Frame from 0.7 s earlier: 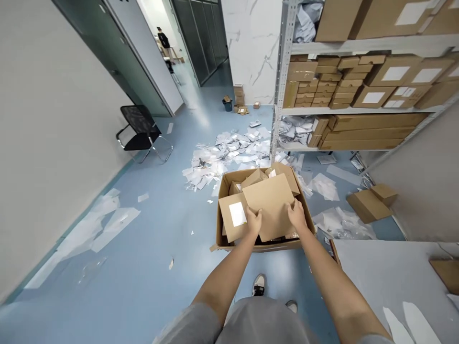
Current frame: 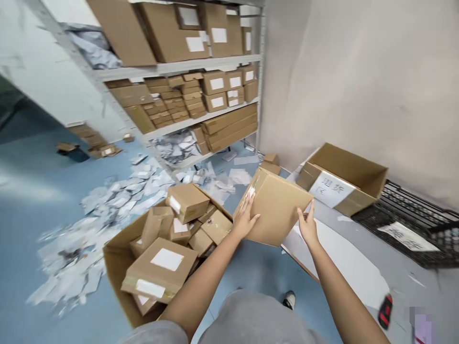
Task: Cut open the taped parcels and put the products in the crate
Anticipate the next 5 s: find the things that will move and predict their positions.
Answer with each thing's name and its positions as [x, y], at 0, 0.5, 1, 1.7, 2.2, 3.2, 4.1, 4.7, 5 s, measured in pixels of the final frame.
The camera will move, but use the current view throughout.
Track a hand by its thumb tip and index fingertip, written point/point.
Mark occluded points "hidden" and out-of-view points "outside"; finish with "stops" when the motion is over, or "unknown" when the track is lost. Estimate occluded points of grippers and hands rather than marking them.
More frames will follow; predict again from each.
taped brown cardboard parcel: [274, 207] [332, 215] [340, 223] [346, 227] [345, 236] stops
red and black utility knife: [385, 312] [385, 312] [385, 312] [385, 312] [385, 312] [393, 286] [373, 229] [366, 232] [367, 231]
left hand: [258, 214]/[253, 193] [305, 223]/[304, 204] [317, 229]/[320, 214] [331, 232]/[339, 211] [336, 230]/[324, 207] [333, 231]/[319, 206] [329, 232]/[319, 209] [328, 232]/[315, 208] [328, 232]/[315, 208]
right hand: [297, 209]/[310, 203] [360, 220]/[362, 219] [362, 223]/[361, 216] [383, 246]/[384, 238] [380, 261]/[381, 257] [386, 279]/[392, 285] [374, 232]/[368, 230] [369, 235]/[358, 230] [363, 237]/[361, 226]

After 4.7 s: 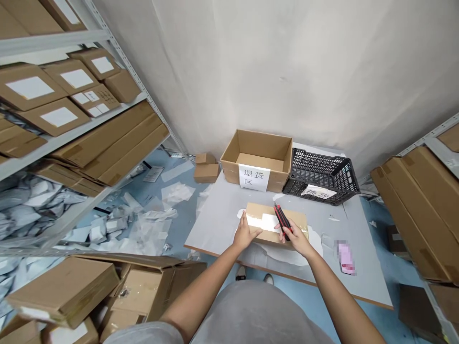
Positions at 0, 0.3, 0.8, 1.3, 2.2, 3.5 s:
red and black utility knife: [283, 221] [284, 217] [279, 218] [278, 220] [269, 216] [267, 220]
left hand: [261, 230]/[244, 209] [261, 230]/[244, 210] [261, 231]/[243, 210] [261, 232]/[245, 212] [256, 228]/[247, 216] [250, 225]/[247, 217]
right hand: [283, 226]/[277, 221] [282, 228]/[280, 214] [280, 227]/[275, 221] [282, 226]/[278, 221] [272, 223]/[272, 220] [258, 221]/[258, 222]

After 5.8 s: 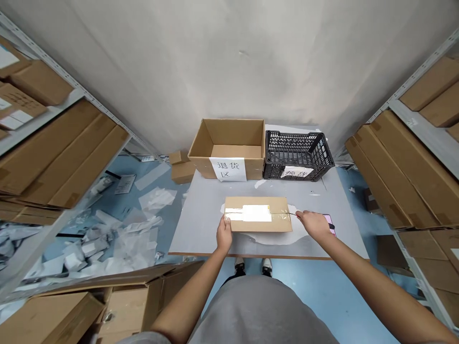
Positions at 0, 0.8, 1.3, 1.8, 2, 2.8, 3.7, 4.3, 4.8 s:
taped brown cardboard parcel: [258, 214] [257, 213] [257, 213] [256, 213] [256, 212] [261, 214] [237, 213] stops
red and black utility knife: [310, 219] [296, 219] [296, 221] [300, 232] [303, 233] [295, 218] [276, 208] [281, 219] [277, 220]
left hand: [227, 217]/[228, 212] [288, 230]/[284, 201] [287, 229]/[283, 201] [287, 229]/[283, 201] [280, 235]/[281, 199] [259, 239]/[255, 199] [206, 215]/[209, 206] [260, 237]/[264, 197] [264, 236]/[260, 198]
right hand: [298, 217]/[299, 219] [295, 216]/[294, 216] [295, 220]/[293, 219] [300, 232]/[297, 232] [304, 231]/[300, 232] [292, 216]/[287, 212] [271, 208]/[269, 207] [278, 216]/[274, 213] [276, 219]/[272, 214]

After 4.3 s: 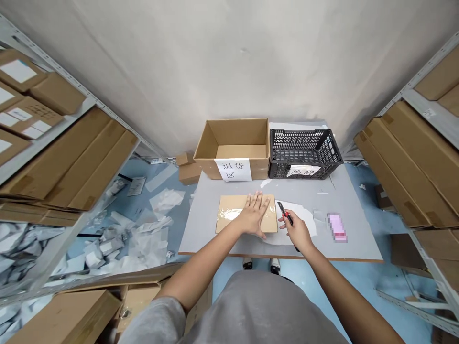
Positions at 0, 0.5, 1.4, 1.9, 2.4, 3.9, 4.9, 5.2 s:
taped brown cardboard parcel: [246, 214] [246, 216] [247, 215] [248, 215] [247, 216] [268, 215] [264, 218] [263, 216]
red and black utility knife: [288, 220] [285, 221] [283, 224] [292, 231] [284, 229] [273, 230] [256, 220] [258, 216]
left hand: [268, 238]/[270, 198] [272, 236]/[266, 198] [271, 235]/[268, 198] [271, 236]/[269, 198] [275, 236]/[268, 198] [247, 244]/[235, 207] [240, 228]/[232, 215] [239, 227]/[232, 215]
right hand: [285, 217]/[281, 213] [284, 219]/[279, 215] [282, 221]/[280, 223] [287, 219]/[283, 222] [280, 219]/[279, 221] [269, 229]/[264, 227] [242, 224]/[244, 224] [246, 222]/[246, 222]

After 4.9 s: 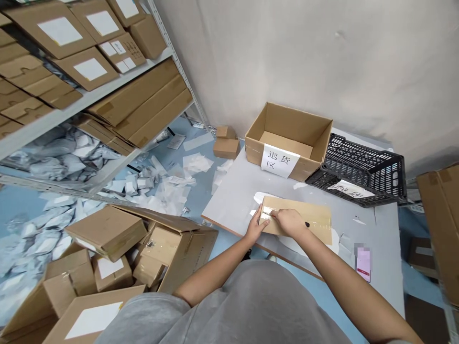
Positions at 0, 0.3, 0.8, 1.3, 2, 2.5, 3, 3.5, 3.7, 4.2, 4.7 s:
red and black utility knife: [288, 219] [292, 216] [319, 223] [335, 231] [345, 229] [360, 236] [356, 235] [359, 235] [343, 249] [335, 247] [333, 246]
left hand: [270, 219]/[262, 203] [269, 218]/[262, 203] [268, 217]/[262, 203] [266, 211]/[262, 196] [290, 233]/[303, 202] [296, 235]/[304, 202] [295, 234]/[303, 202] [306, 228]/[306, 202] [317, 237]/[317, 205] [317, 229]/[321, 206] [317, 229]/[321, 207]
right hand: [274, 217]/[274, 217] [279, 216]/[277, 216] [308, 221]/[303, 222] [322, 224]/[321, 227] [331, 223]/[327, 226] [343, 227]/[339, 228] [338, 227]/[334, 228] [352, 230]/[349, 234] [337, 231]/[334, 234] [331, 227]/[326, 230] [331, 227]/[326, 230]

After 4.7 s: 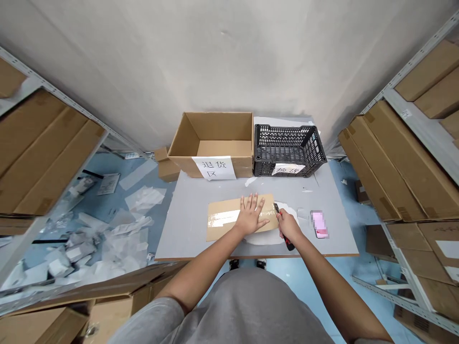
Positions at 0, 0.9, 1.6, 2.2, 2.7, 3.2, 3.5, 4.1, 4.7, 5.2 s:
red and black utility knife: [284, 229] [285, 235] [283, 230] [288, 240] [285, 236] [285, 234] [282, 229] [287, 234] [285, 231] [285, 224]
left hand: [268, 221]/[265, 198] [268, 220]/[264, 199] [266, 212]/[263, 195] [265, 211]/[264, 196] [266, 211]/[265, 195] [265, 211]/[264, 196] [265, 211]/[264, 197] [264, 211]/[263, 197] [264, 210]/[262, 197] [269, 209]/[265, 194]
right hand: [277, 213]/[276, 218] [279, 218]/[277, 222] [277, 214]/[275, 218] [279, 224]/[279, 229] [277, 220]/[277, 224] [277, 217]/[276, 221] [276, 212]/[274, 216] [277, 214]/[278, 219] [274, 213]/[277, 217] [273, 208]/[277, 212]

